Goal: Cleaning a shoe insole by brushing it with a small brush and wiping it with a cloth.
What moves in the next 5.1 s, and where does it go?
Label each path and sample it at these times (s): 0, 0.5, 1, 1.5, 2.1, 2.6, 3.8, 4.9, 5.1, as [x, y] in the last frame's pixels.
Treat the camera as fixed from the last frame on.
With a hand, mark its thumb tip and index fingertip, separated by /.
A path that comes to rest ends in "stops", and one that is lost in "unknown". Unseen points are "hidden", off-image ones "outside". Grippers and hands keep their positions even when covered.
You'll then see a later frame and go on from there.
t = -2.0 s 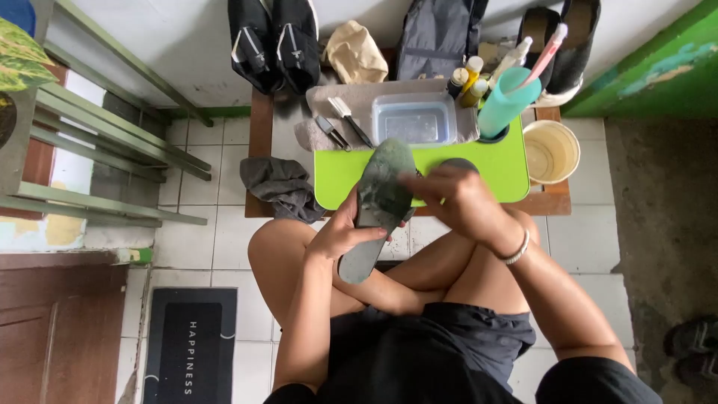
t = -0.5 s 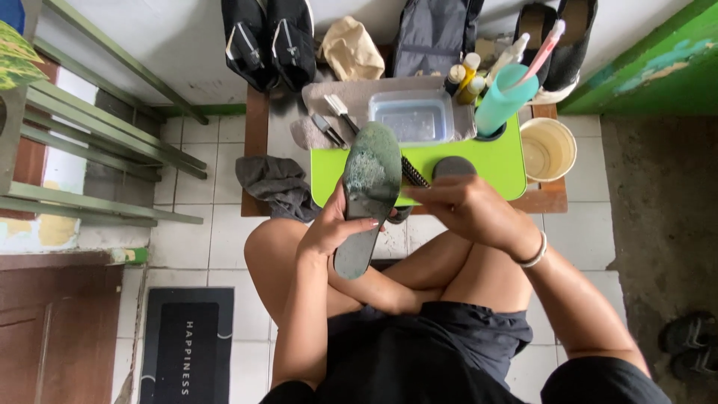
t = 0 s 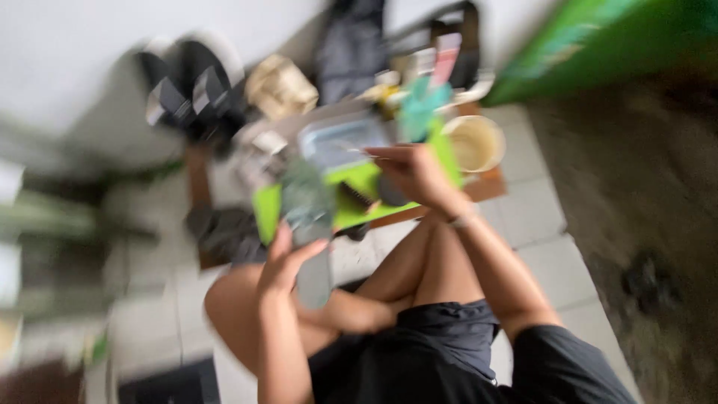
green-gray shoe insole: [309, 230] [326, 226] [311, 226] [310, 219] [306, 217] [303, 224] [311, 229] [323, 227] [325, 227]
clear-handled toothbrush: [370, 153] [372, 148] [373, 145] [347, 180] [339, 210] [341, 219] hidden hidden [333, 206]
left hand: [320, 246]/[310, 212] [336, 244]/[323, 196] [330, 238]/[300, 191] [329, 231]/[298, 185] [324, 232]/[293, 192] [321, 238]/[298, 205] [330, 251]/[309, 204] [343, 254]/[317, 195] [341, 253]/[319, 197]
right hand: [380, 164]/[367, 154] [362, 151]/[364, 153] [375, 148]/[372, 145] [363, 187]/[350, 183] [355, 220]/[338, 215] [361, 226]/[343, 223] [362, 213]/[340, 205] [357, 222]/[324, 205] [350, 209]/[327, 204]

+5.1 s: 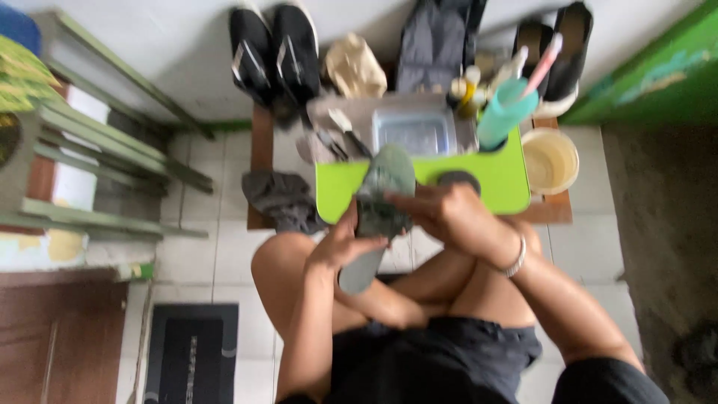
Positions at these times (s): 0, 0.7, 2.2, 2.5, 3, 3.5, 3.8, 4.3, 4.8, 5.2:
green-gray shoe insole: [378, 218] [377, 219] [374, 214] [370, 212] [372, 199] [368, 200] [368, 202] [348, 192] [341, 176] [350, 168]
clear-handled toothbrush: [395, 199] hidden hidden hidden hidden [402, 205] [400, 192] [398, 172] [392, 159] [398, 153]
left hand: [389, 247]/[379, 187] [391, 250]/[372, 189] [389, 248]/[376, 184] [383, 240]/[370, 180] [395, 221]/[371, 174] [396, 224]/[369, 174] [393, 223]/[364, 173] [372, 204]/[328, 161] [279, 185]/[280, 166] [300, 220]/[295, 217]
right hand: [411, 206]/[390, 195] [407, 220]/[395, 193] [420, 205]/[403, 197] [423, 197]/[403, 191] [397, 222]/[380, 215] [414, 217]/[396, 197] [409, 216]/[392, 201] [367, 221]/[387, 174] [354, 212]/[381, 162] [362, 202]/[389, 155]

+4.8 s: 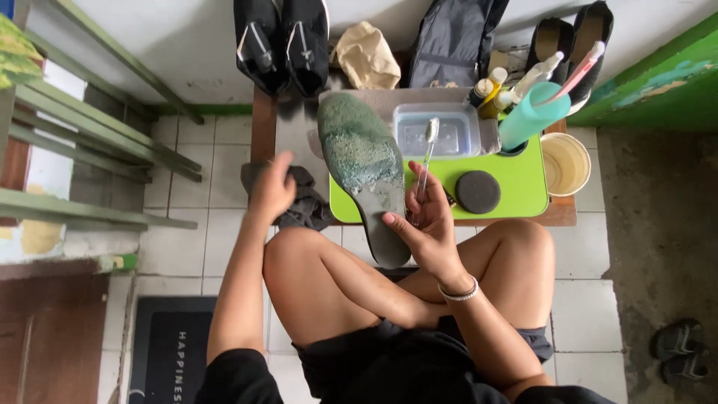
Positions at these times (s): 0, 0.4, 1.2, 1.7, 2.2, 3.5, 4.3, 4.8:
green-gray shoe insole: [369, 176] [377, 167] [366, 175] [373, 189] [384, 195] [388, 201] [389, 190] [430, 181]
clear-handled toothbrush: [426, 159] [430, 153] [430, 172] [434, 188] [448, 187] [457, 199] [453, 204] [504, 192]
dark gray cloth: [296, 199] [284, 191] [340, 301] [348, 313] [343, 307] [342, 310] [348, 310] [380, 311]
left hand: [291, 178]/[291, 157] [308, 212]/[302, 209] [400, 256]/[389, 238] [407, 221]/[351, 190] [377, 218]/[379, 198] [367, 216]/[367, 210] [398, 219]/[351, 197] [344, 223]/[342, 217]
right hand: [383, 216]/[412, 161] [389, 203]/[419, 154] [384, 227]/[419, 176] [384, 238]/[415, 193] [394, 229]/[432, 192] [397, 236]/[434, 209] [396, 236]/[430, 217] [428, 233]/[474, 206]

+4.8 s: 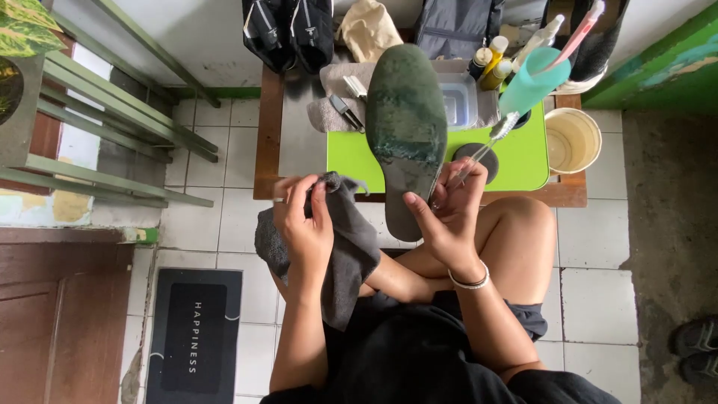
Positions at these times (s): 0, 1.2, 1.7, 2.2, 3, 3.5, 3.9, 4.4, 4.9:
green-gray shoe insole: [407, 140] [360, 169] [377, 191] [384, 184] [383, 190] [383, 186] stops
clear-handled toothbrush: [480, 151] [449, 182] [462, 113] [456, 107] [425, 151] [402, 183] [399, 173] [407, 172] [408, 164]
dark gray cloth: [334, 247] [323, 260] [328, 262] [324, 247] [329, 256] stops
left hand: [324, 182]/[322, 177] [378, 207]/[369, 218] [379, 235]/[381, 183] [380, 218]/[386, 173] [382, 223]/[382, 165] [382, 220]/[381, 162] [384, 225]/[384, 167] [383, 219]/[385, 165] [378, 217]/[380, 164]
right hand: [405, 193]/[451, 167] [372, 220]/[412, 204] [469, 126]/[465, 114] [466, 111]/[457, 107] [436, 180]/[413, 165] [421, 192]/[401, 185] [420, 179]/[398, 175] [425, 183]/[398, 170] [428, 175]/[408, 165]

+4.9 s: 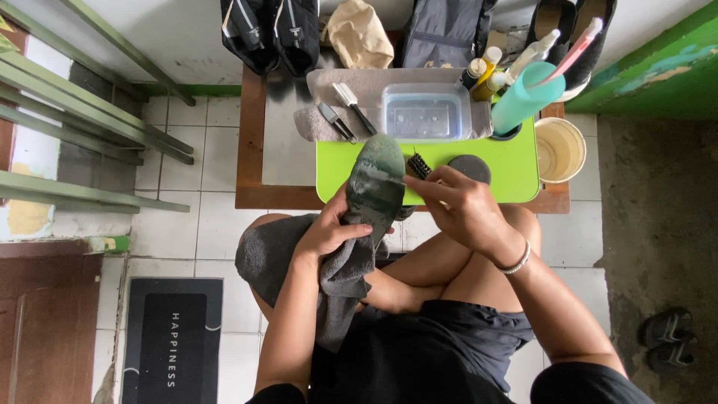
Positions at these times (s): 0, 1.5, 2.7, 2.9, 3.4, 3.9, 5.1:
green-gray shoe insole: [374, 199] [362, 191] [359, 194] stops
clear-handled toothbrush: [405, 182] [449, 121] [406, 166] [398, 175] [392, 196] [397, 180] [396, 185]
left hand: [373, 234]/[375, 180] [366, 233]/[355, 168] [367, 226]/[364, 175] [367, 225]/[363, 175] [370, 230]/[368, 180] [369, 232]/[371, 186] [366, 235]/[366, 188]
right hand: [425, 194]/[405, 183] [453, 129]/[448, 120] [419, 196]/[403, 183] [417, 187]/[404, 180] [404, 203]/[391, 198] [409, 190]/[389, 180] [419, 195]/[400, 188]

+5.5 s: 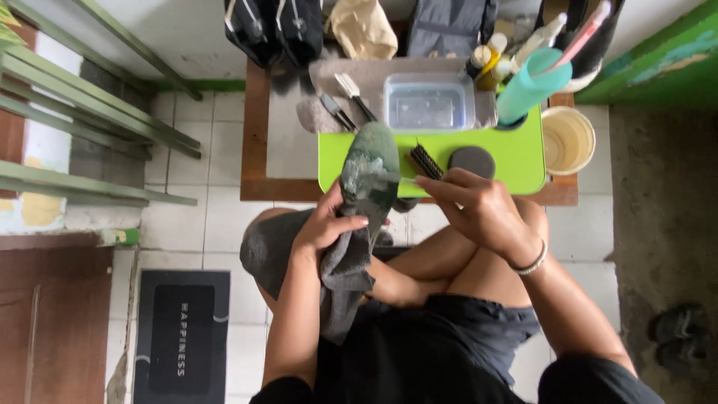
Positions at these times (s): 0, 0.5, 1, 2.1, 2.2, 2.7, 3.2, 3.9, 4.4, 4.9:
green-gray shoe insole: [368, 189] [368, 188] [370, 195] [376, 199] [377, 198] [377, 199] [372, 206] [349, 185] stops
clear-handled toothbrush: [413, 182] [411, 199] hidden hidden hidden [399, 168] [408, 167] [432, 131] [446, 112] [394, 199]
left hand: [371, 227]/[369, 174] [374, 230]/[372, 172] [375, 237]/[375, 176] [370, 233]/[366, 174] [370, 235]/[366, 176] [373, 236]/[370, 172] [371, 242]/[368, 176] [362, 221]/[346, 157] [363, 228]/[354, 164] [358, 212]/[350, 168]
right hand: [435, 191]/[421, 186] [432, 204]/[413, 200] [430, 191]/[412, 175] [424, 189]/[401, 163] [420, 192]/[400, 165] [420, 177]/[394, 170] [425, 174]/[408, 171] [452, 162]/[438, 156] [449, 120]/[447, 112] [415, 198]/[400, 196]

